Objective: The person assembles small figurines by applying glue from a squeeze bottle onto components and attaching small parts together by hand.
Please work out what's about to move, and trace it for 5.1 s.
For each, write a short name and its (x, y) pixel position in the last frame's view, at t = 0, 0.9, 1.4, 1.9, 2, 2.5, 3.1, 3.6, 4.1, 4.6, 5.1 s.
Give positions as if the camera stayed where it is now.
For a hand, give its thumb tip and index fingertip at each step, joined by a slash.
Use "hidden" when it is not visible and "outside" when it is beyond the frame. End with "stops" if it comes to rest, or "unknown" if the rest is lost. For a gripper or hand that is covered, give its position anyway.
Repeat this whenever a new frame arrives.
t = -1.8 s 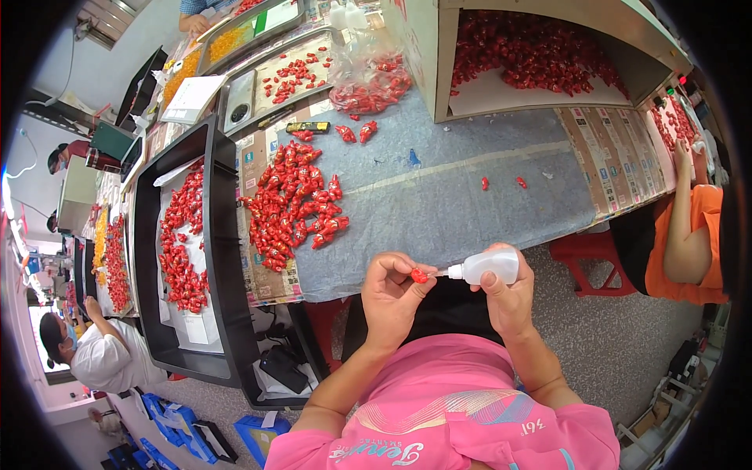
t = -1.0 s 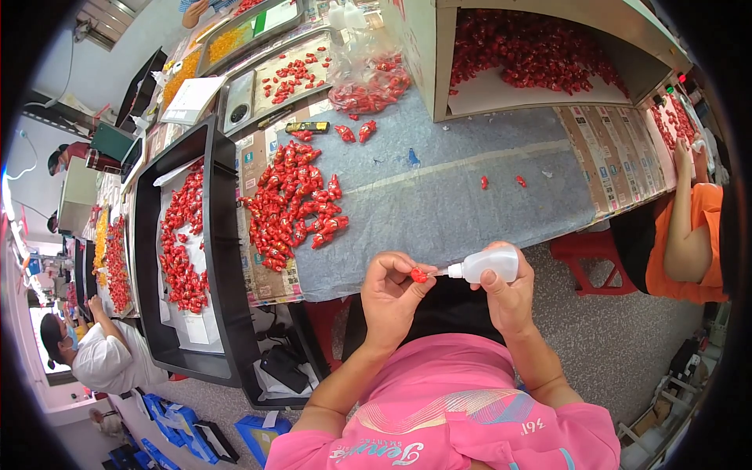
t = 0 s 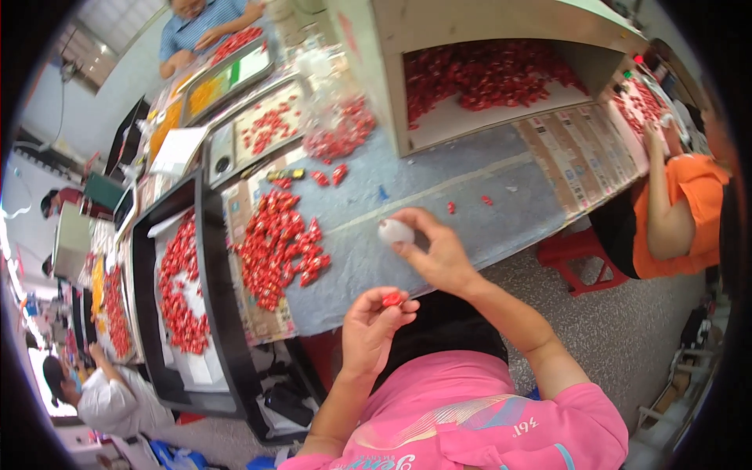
red and gold figurine: (392, 300) (403, 301) (405, 299) (414, 307) (415, 310) (424, 312) (429, 311) (391, 309) (388, 320) (411, 321) (423, 320)
tiny red figurine part: hidden hidden (417, 297) (420, 304) (421, 306) (428, 309) (434, 307) (438, 312) (441, 316) (444, 321) (431, 311)
left hand: (396, 309)/(393, 291) (407, 311)/(403, 293) (410, 307)/(400, 294) (417, 314)/(409, 303) (419, 315)/(409, 306) (422, 315)/(415, 311) (427, 319)/(421, 311) (388, 318)/(381, 311) (386, 330)/(375, 319) (410, 331)/(399, 321) (418, 330)/(407, 318)
right hand: (396, 246)/(398, 221) (422, 134)/(416, 126) (428, 303)/(429, 294) (427, 311)/(432, 301) (429, 313)/(434, 303) (440, 314)/(440, 306) (444, 310)/(443, 300) (450, 317)/(449, 315) (414, 308)/(411, 298) (448, 326)/(446, 318) (443, 311)/(438, 306)

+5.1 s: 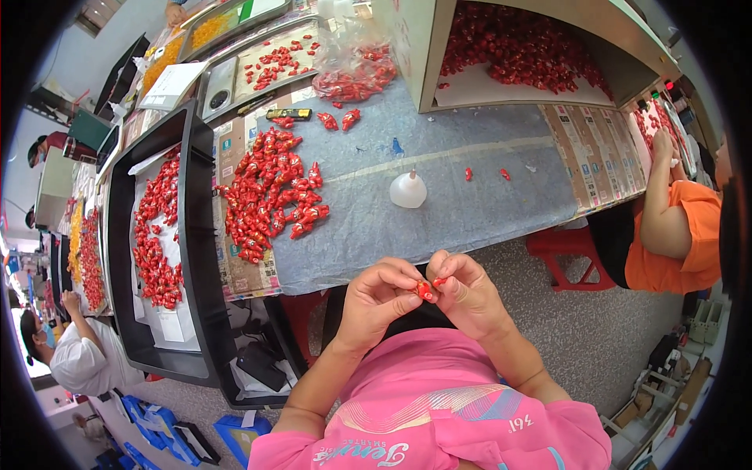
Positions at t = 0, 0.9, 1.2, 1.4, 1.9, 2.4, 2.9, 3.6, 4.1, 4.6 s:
red and gold figurine: (427, 291) (437, 284) (441, 287) (440, 289) (432, 288) (431, 295) stops
left hand: (419, 301)/(409, 287) (434, 297)/(428, 289) (436, 300)/(433, 289) (434, 301)/(431, 291) (427, 300)/(418, 286) (422, 302)/(420, 290) (421, 297)/(418, 288) (424, 296)/(420, 288) (429, 300)/(426, 294) (430, 302)/(427, 296)
right hand: (452, 284)/(446, 278) (453, 281)/(454, 277) (454, 281)/(460, 282) (451, 285)/(460, 287) (453, 286)/(452, 271) (441, 301)/(446, 291) (441, 297)/(444, 290) (441, 295)/(444, 287) (444, 293)/(447, 292) (443, 294)/(447, 295)

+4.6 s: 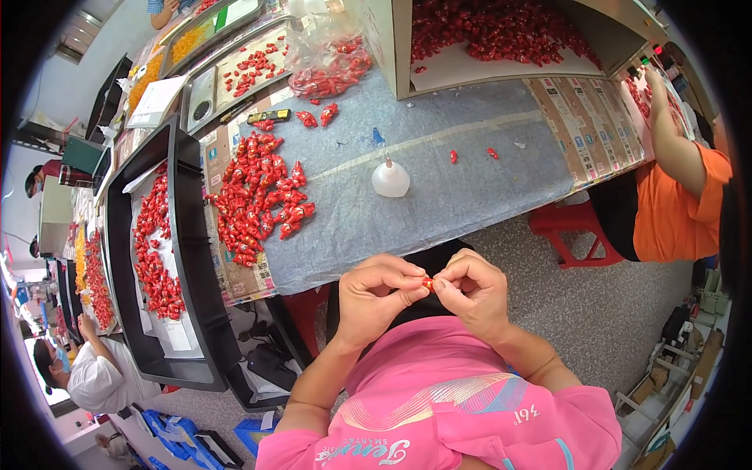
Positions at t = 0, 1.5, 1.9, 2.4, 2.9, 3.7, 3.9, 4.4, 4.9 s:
left hand: (424, 292)/(420, 286) (417, 303)/(410, 291) (420, 305)/(415, 292) (415, 291)/(409, 283) (404, 281)/(405, 268) (410, 289)/(407, 270) (413, 293)/(408, 274) (416, 298)/(411, 279) (416, 298)/(411, 280)

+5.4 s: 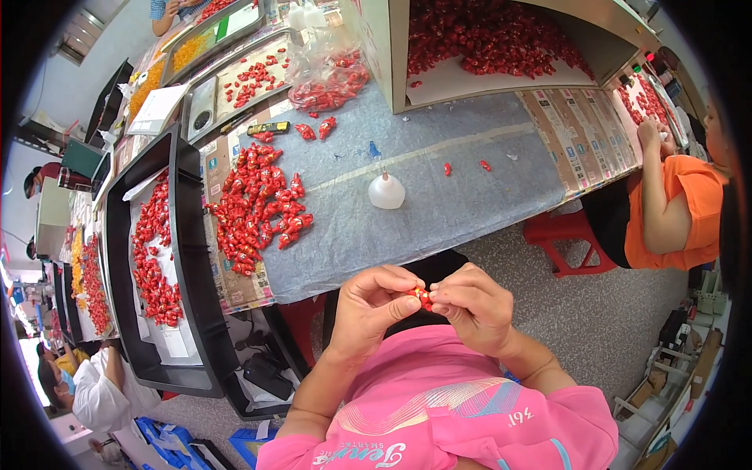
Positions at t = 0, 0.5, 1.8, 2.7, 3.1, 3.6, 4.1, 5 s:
red and gold figurine: (423, 297) (423, 292) (422, 295) (410, 289) (399, 283) (398, 274) (356, 241) (362, 243)
tiny red figurine part: hidden hidden (430, 293) (417, 286) (410, 278) (406, 272) hidden hidden
left hand: (416, 305)/(410, 290) (416, 302)/(410, 287) (410, 292)/(410, 282) (400, 287)/(399, 279) (386, 283)/(386, 272) (387, 276)/(385, 262) (347, 244)/(348, 226) (350, 244)/(352, 233)
right hand: (432, 306)/(437, 295) (437, 297)/(437, 286) (433, 301)/(432, 285) (424, 295)/(422, 281) (419, 286)/(417, 269) (417, 276)/(414, 263) (373, 246)/(375, 239) (374, 239)/(374, 236)

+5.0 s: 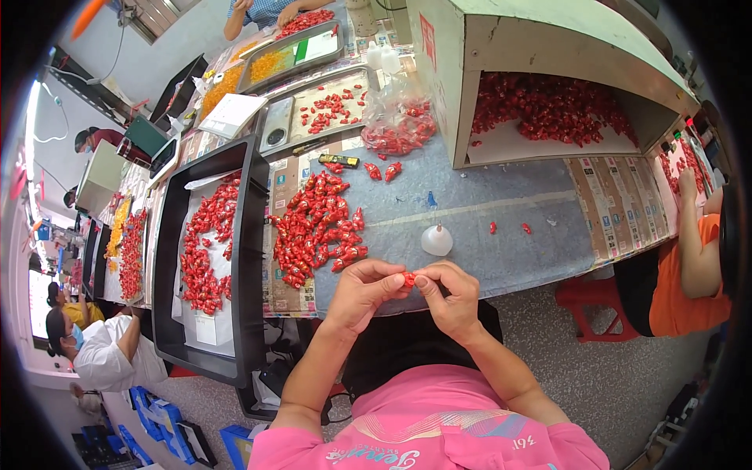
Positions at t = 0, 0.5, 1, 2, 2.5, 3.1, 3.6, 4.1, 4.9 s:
white squeeze glue bottle: (437, 241) (437, 241) (437, 241) (437, 241) (439, 238) (477, 270) (500, 280) (502, 283) (496, 287)
red and gold figurine: (408, 280) (397, 268) (361, 242) stops
red and gold figurine: hidden hidden (527, 130) (455, 300) (378, 282) (412, 282) (421, 285) stops
left hand: (397, 278)/(400, 268) (390, 268)/(391, 256) (356, 258)/(358, 246) (446, 306)/(455, 294) (366, 275)/(380, 259) (405, 282)/(410, 258) (416, 288)/(426, 268) (414, 289)/(420, 273) (416, 286)/(429, 274)
right hand: (419, 278)/(420, 275) (439, 275)/(436, 263) (536, 150)/(532, 135) (450, 308)/(459, 293) (430, 251)/(450, 217) (460, 289)/(468, 250) (490, 293)/(504, 261) (491, 296)/(502, 268) (491, 293)/(496, 271)

